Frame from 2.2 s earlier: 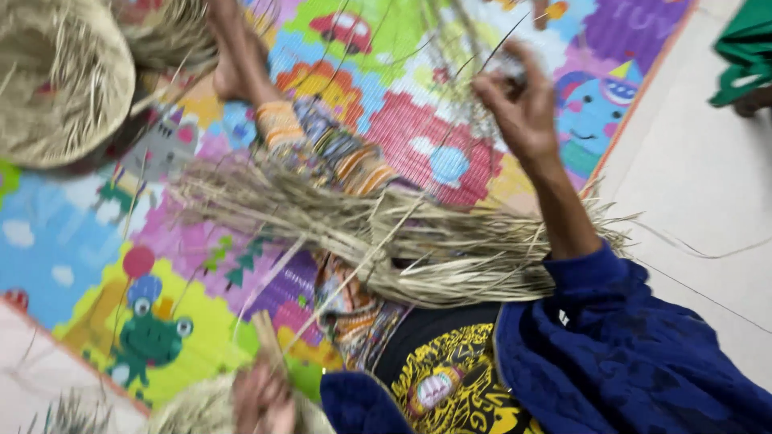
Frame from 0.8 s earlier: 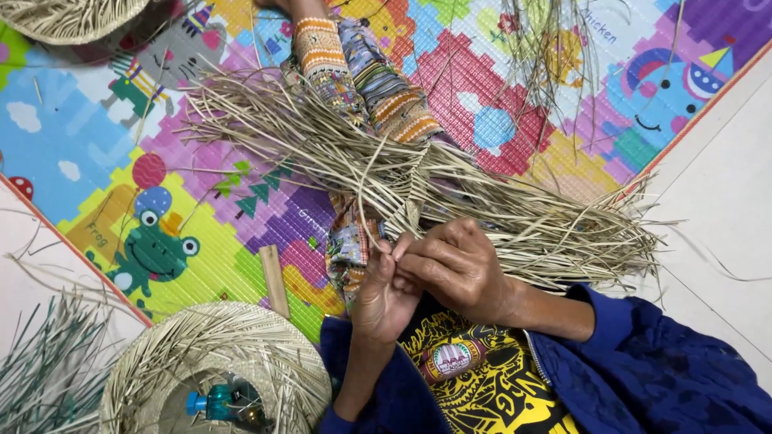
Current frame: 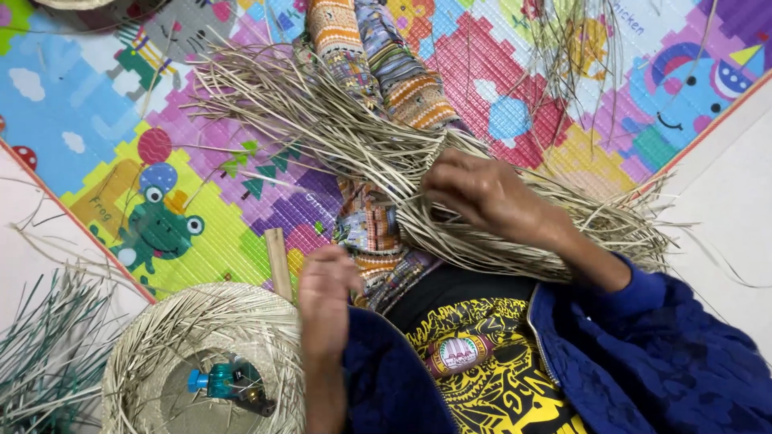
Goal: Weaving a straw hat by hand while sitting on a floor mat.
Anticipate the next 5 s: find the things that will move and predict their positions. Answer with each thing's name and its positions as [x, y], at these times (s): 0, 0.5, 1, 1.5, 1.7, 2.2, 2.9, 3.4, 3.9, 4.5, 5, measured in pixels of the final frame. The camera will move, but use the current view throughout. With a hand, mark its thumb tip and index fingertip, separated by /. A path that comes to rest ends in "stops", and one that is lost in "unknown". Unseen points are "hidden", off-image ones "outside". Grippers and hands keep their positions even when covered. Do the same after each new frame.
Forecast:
left hand: [334, 269]/[331, 252] [398, 201]/[392, 195] [411, 202]/[404, 216] [413, 203]/[409, 207] [417, 201]/[410, 206] [420, 201]/[416, 203] [415, 207]/[413, 213] [412, 209]/[415, 202] [406, 203]/[407, 205] [411, 208]/[410, 196] [409, 211]/[409, 200]
right hand: [430, 195]/[432, 195] [430, 186]/[431, 182] [432, 186]/[431, 186] [425, 217]/[425, 211] [426, 209]/[417, 198] [428, 212]/[416, 189] [429, 209]/[438, 208] [429, 218]/[430, 212] [419, 212]/[416, 210] [420, 196]/[411, 185] [425, 213]/[423, 208]

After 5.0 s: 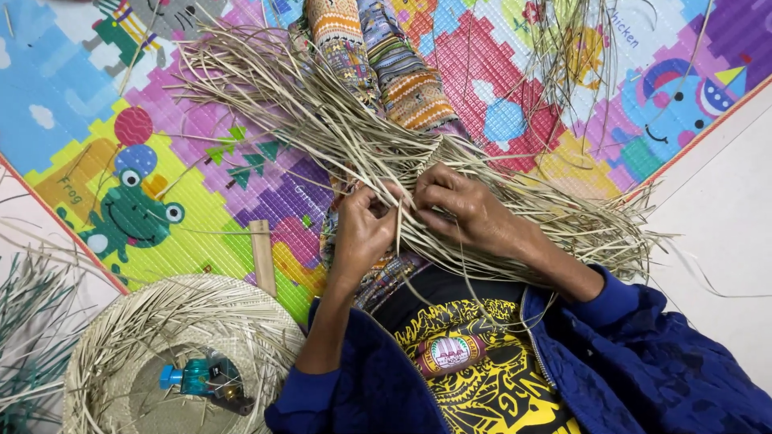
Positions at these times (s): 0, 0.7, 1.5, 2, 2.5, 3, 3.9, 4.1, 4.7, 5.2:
left hand: [405, 209]/[405, 198] [408, 215]/[415, 194] [409, 202]/[408, 198] [416, 205]/[413, 202] [413, 189]/[409, 192] [414, 184]/[412, 193] [398, 206]/[401, 214] [394, 204]/[397, 216] [399, 206]/[406, 214] [404, 216]/[406, 218]
right hand: [419, 212]/[418, 207] [409, 183]/[411, 182] [422, 200]/[433, 201] [427, 220]/[431, 210] [534, 192]/[530, 188] outside [437, 220]/[430, 213] [435, 233]/[428, 225] [427, 208]/[415, 199] [419, 215]/[412, 206]

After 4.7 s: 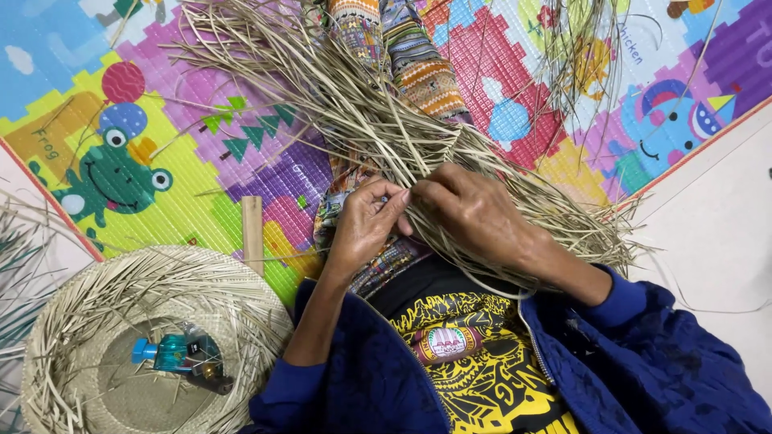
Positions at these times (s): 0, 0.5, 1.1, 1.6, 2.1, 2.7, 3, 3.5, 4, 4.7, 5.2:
left hand: [405, 194]/[410, 203] [408, 204]/[410, 207] [409, 202]/[416, 200] [415, 201]/[418, 198] [410, 195]/[409, 191] [417, 194]/[418, 190] [416, 191]/[420, 184] [417, 197]/[422, 191] [418, 187]/[423, 182] [388, 131]/[395, 133] [118, 33]/[129, 17]
right hand: [430, 200]/[420, 189] [427, 204]/[421, 194] [420, 211]/[419, 209] [412, 186]/[406, 181] [419, 201]/[421, 196] [430, 176]/[415, 179] [427, 193]/[427, 176] [435, 200]/[430, 196] [457, 149]/[458, 124] [443, 230]/[442, 241] [447, 232]/[450, 241]

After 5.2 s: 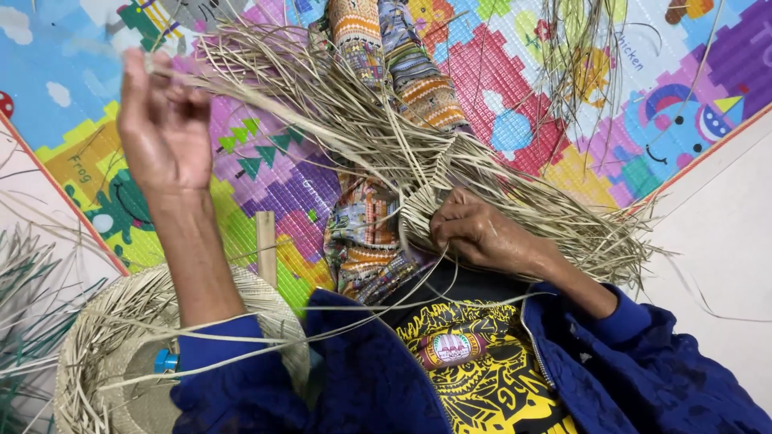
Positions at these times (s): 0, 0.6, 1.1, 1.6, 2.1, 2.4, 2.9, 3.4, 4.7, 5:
left hand: [129, 65]/[139, 50] [383, 120]/[379, 126] [384, 182]/[385, 185] [422, 177]/[422, 195] [413, 189]/[411, 203] [410, 192]/[412, 211] [409, 194]/[413, 211] [406, 194]/[408, 206] [403, 189]/[407, 204] [387, 209]/[388, 210]
right hand: [444, 244]/[447, 253] [449, 247]/[447, 256] [448, 239]/[445, 251] [449, 259]/[447, 271] [462, 257]/[444, 261] [442, 233]/[431, 231] [428, 230]/[439, 226] [431, 218]/[440, 216] [431, 227]/[439, 225] [428, 225]/[436, 223]

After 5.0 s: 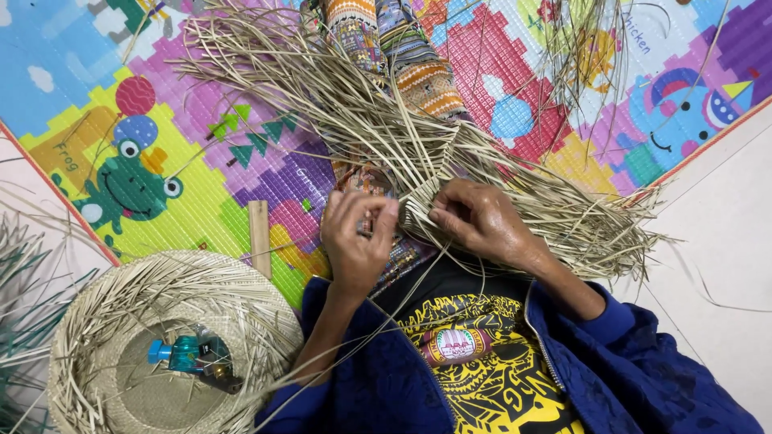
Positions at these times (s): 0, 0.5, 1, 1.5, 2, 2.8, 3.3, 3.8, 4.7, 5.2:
left hand: [391, 199]/[392, 199] [411, 197]/[412, 193] [413, 195]/[403, 196] [424, 215]/[430, 207] [404, 207]/[405, 195] [414, 202]/[412, 207] [422, 211]/[420, 210] [410, 206]/[414, 203] stops
right hand: [434, 215]/[442, 213] [434, 217]/[441, 215] [433, 217]/[441, 217] [431, 216]/[446, 226] [550, 236]/[557, 227] [578, 203]/[618, 139] [445, 227]/[446, 185] [462, 219]/[454, 182] [458, 189]/[451, 177] [445, 231]/[441, 222]

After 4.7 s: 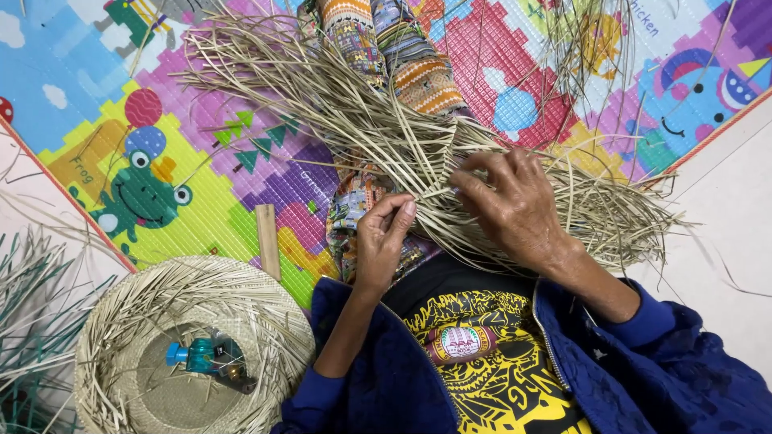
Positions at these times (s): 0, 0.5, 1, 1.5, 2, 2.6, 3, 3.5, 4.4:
partly woven straw piece with long loose strands: [442, 166] [440, 165] [442, 166] [435, 168] [437, 166] [417, 160] [426, 159] [427, 171] [434, 174]
left hand: [413, 205]/[420, 201] [413, 204]/[420, 204] [415, 203]/[418, 201] [421, 203]/[421, 212] [422, 202]/[417, 209] [405, 186]/[403, 192] [415, 197]/[408, 197] [415, 207]/[408, 207] [409, 211]/[410, 210]
right hand: [461, 182]/[453, 170] [451, 225]/[446, 216] [465, 202]/[470, 196] [436, 215]/[445, 215] [451, 228]/[457, 213] [632, 372]/[591, 369] [632, 355]/[589, 254] [431, 221]/[435, 179] [434, 214]/[432, 208]

